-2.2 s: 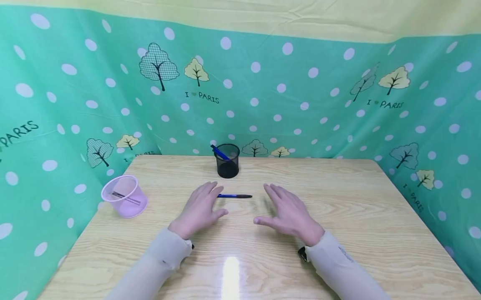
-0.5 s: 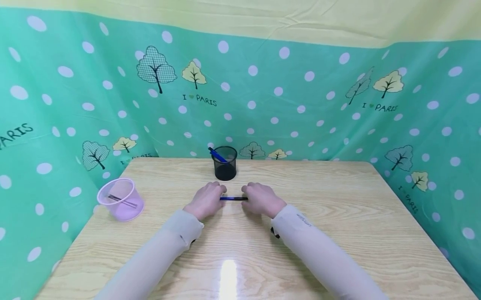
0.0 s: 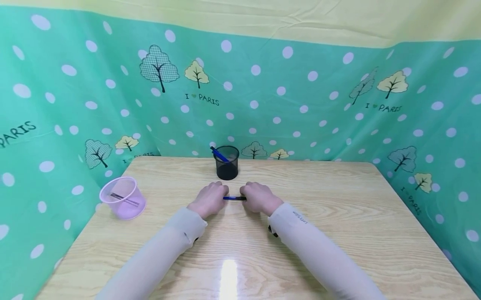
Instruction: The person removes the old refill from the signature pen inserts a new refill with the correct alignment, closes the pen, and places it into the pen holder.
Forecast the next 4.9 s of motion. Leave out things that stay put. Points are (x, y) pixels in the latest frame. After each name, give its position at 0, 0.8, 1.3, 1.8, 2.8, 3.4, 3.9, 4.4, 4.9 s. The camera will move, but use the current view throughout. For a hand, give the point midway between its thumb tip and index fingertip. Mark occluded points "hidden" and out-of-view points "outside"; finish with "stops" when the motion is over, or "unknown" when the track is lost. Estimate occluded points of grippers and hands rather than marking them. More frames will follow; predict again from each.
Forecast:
left hand: (220, 200) (220, 202) (221, 200) (223, 198) (229, 199) (231, 200) stops

